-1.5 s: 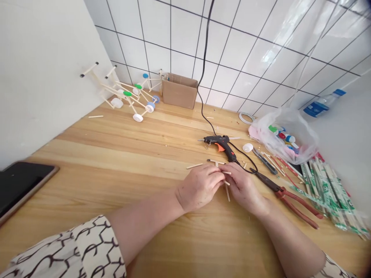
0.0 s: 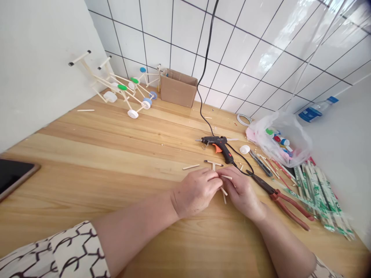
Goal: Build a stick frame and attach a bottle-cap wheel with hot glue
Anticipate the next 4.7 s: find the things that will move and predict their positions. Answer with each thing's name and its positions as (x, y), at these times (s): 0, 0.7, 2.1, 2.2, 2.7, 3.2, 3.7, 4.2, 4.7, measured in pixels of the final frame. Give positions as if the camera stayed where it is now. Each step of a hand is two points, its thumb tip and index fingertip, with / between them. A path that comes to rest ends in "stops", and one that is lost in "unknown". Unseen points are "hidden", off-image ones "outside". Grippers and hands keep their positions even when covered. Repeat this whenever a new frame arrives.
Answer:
wooden stick frame with T-shaped handlebar: (214, 173) (219, 180) (219, 180) (219, 180) (216, 179) stops
short wooden stick: (227, 177) (225, 172) (219, 173) (219, 173) (217, 173) (217, 173) (218, 173) (230, 171) (234, 177)
short wooden stick: (224, 191) (213, 191) (214, 187) (214, 187) (218, 188) (221, 203) stops
left hand: (219, 185)/(222, 187) (218, 187)/(224, 190) (220, 186)/(226, 188) (220, 186)/(226, 187) (220, 188)/(229, 188) (220, 187)/(228, 189) (219, 180)/(223, 180) (218, 177)/(220, 176) (222, 184)/(219, 189)
right hand: (223, 178)/(213, 176) (224, 174)/(217, 175) (220, 177)/(217, 181) (220, 177)/(217, 182) (219, 177)/(215, 180) (219, 178)/(213, 177) (220, 177)/(214, 177) (228, 174)/(222, 176) (238, 183)/(228, 182)

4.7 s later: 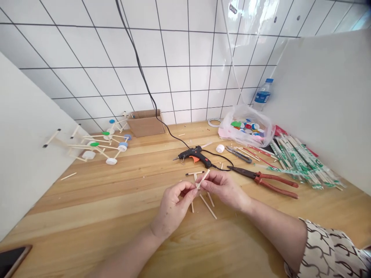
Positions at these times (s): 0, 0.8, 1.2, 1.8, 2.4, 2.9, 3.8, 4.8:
short wooden stick: (203, 179) (202, 181) (194, 182) (195, 182) (205, 179) (223, 187) hidden hidden
left hand: (196, 189)/(197, 194) (196, 190)/(195, 197) (183, 178)/(184, 188) (184, 179)/(184, 190) (187, 179)/(188, 187) (189, 186)/(190, 189) (190, 188)/(191, 190) (191, 188)/(191, 193)
right hand: (201, 183)/(199, 185) (210, 173)/(207, 174) (203, 182)/(207, 187) (205, 182)/(210, 188) (214, 177)/(212, 181) (235, 180)/(232, 182) (215, 187)/(210, 191) (214, 187)/(204, 190)

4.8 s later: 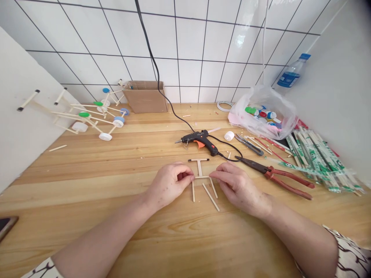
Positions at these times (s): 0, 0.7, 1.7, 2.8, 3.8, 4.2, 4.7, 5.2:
right hand: (220, 178)/(208, 180) (219, 180)/(209, 183) (212, 177)/(212, 181) (212, 176)/(212, 180) (211, 177)/(213, 181) (211, 177)/(212, 182) (213, 173)/(214, 177) (213, 172)/(213, 175)

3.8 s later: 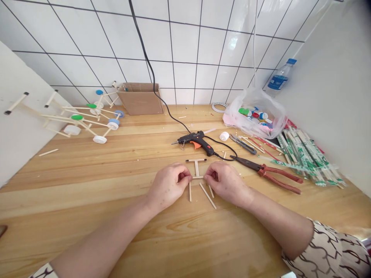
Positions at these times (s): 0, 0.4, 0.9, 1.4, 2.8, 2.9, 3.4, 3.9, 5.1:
wooden stick frame with T-shaped handlebar: (197, 177) (198, 178) (198, 172) (198, 172) (199, 169) stops
left hand: (189, 177)/(190, 181) (190, 178)/(190, 182) (190, 170)/(189, 177) (193, 172)/(189, 181) stops
right hand: (208, 176)/(209, 180) (208, 176)/(209, 181) (210, 173)/(210, 176) (210, 171)/(209, 174) (209, 168)/(211, 173) (208, 167)/(210, 174) (208, 169)/(210, 175) (208, 168)/(211, 175) (210, 166)/(210, 176)

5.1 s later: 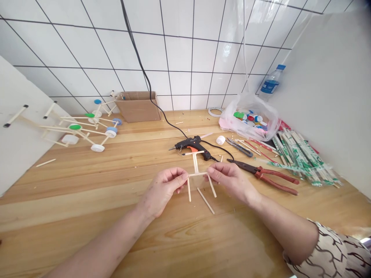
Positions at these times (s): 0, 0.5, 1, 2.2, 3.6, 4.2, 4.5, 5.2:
wooden stick frame with T-shaped handlebar: (197, 174) (204, 188) (206, 185) (200, 179) stops
left hand: (190, 175)/(188, 181) (200, 186)/(195, 194) (201, 186)/(204, 188) (194, 179)/(191, 183) (194, 180)/(191, 183) (192, 177)/(191, 180) (191, 176)/(188, 179) (192, 178)/(187, 184)
right hand: (206, 170)/(207, 180) (207, 183)/(200, 180) (208, 180)/(208, 184) (206, 174)/(208, 182) (205, 179)/(211, 187) (205, 177)/(209, 184) (208, 170)/(209, 183) (205, 179)/(210, 185)

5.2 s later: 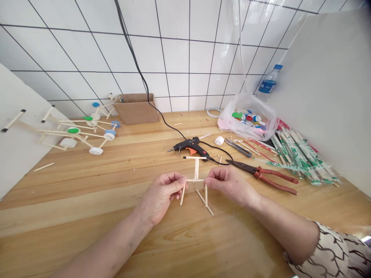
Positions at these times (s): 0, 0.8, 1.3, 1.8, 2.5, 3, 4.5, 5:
wooden stick frame with T-shaped handlebar: (196, 179) (195, 177) (193, 180) (193, 181) (193, 180) (193, 179) (191, 174) (191, 174)
black hot glue gun: (190, 144) (190, 144) (190, 144) (190, 144) (192, 134) (216, 136) (206, 171) (206, 172)
left hand: (191, 180)/(185, 186) (189, 176)/(189, 178) (185, 182)/(187, 178) (185, 191)/(185, 191) (182, 192)/(182, 194) (184, 196)/(179, 198) stops
right hand: (203, 180)/(209, 187) (203, 175)/(210, 185) (202, 175)/(205, 183) (207, 163)/(208, 164) (198, 147)/(199, 144) (220, 150)/(220, 149) (213, 184)/(217, 186) (212, 184)/(213, 184)

